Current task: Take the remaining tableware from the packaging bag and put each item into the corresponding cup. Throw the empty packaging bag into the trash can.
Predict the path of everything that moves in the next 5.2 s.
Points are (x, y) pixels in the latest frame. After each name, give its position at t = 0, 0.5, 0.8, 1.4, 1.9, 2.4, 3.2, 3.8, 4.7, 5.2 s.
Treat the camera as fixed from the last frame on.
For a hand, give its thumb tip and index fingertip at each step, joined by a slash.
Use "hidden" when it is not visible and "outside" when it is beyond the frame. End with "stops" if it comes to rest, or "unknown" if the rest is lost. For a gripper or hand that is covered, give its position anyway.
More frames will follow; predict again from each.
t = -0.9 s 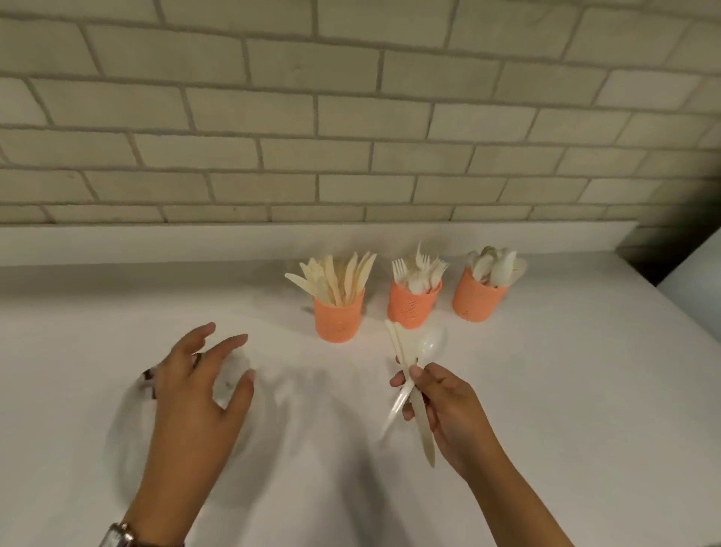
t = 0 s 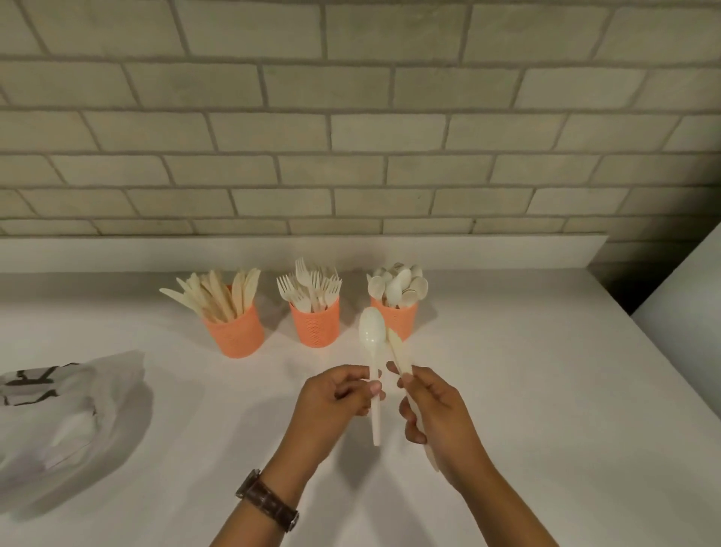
white plastic spoon: (374, 370) (378, 269) (374, 279) (381, 296) hidden hidden hidden hidden hidden hidden
cream plastic knife: (413, 399) (461, 389) (457, 381) (412, 340) (245, 286) (228, 300) hidden hidden hidden hidden
translucent plastic packaging bag: (56, 423) (56, 423) (56, 423) (56, 423) (56, 423) (56, 423) (107, 425) outside outside outside
left hand: (376, 387)/(377, 376) (378, 275)/(382, 273) (376, 279)/(376, 280) (379, 305)/(384, 304) (209, 359)/(221, 346) (163, 372)/(177, 358) (119, 456)/(83, 380) outside outside outside
right hand: (404, 376)/(385, 373) (461, 378)/(446, 367) (461, 377)/(448, 365) (418, 335)/(420, 326) (253, 287)/(253, 279) (232, 311)/(224, 316) (229, 427)/(218, 423) outside outside outside

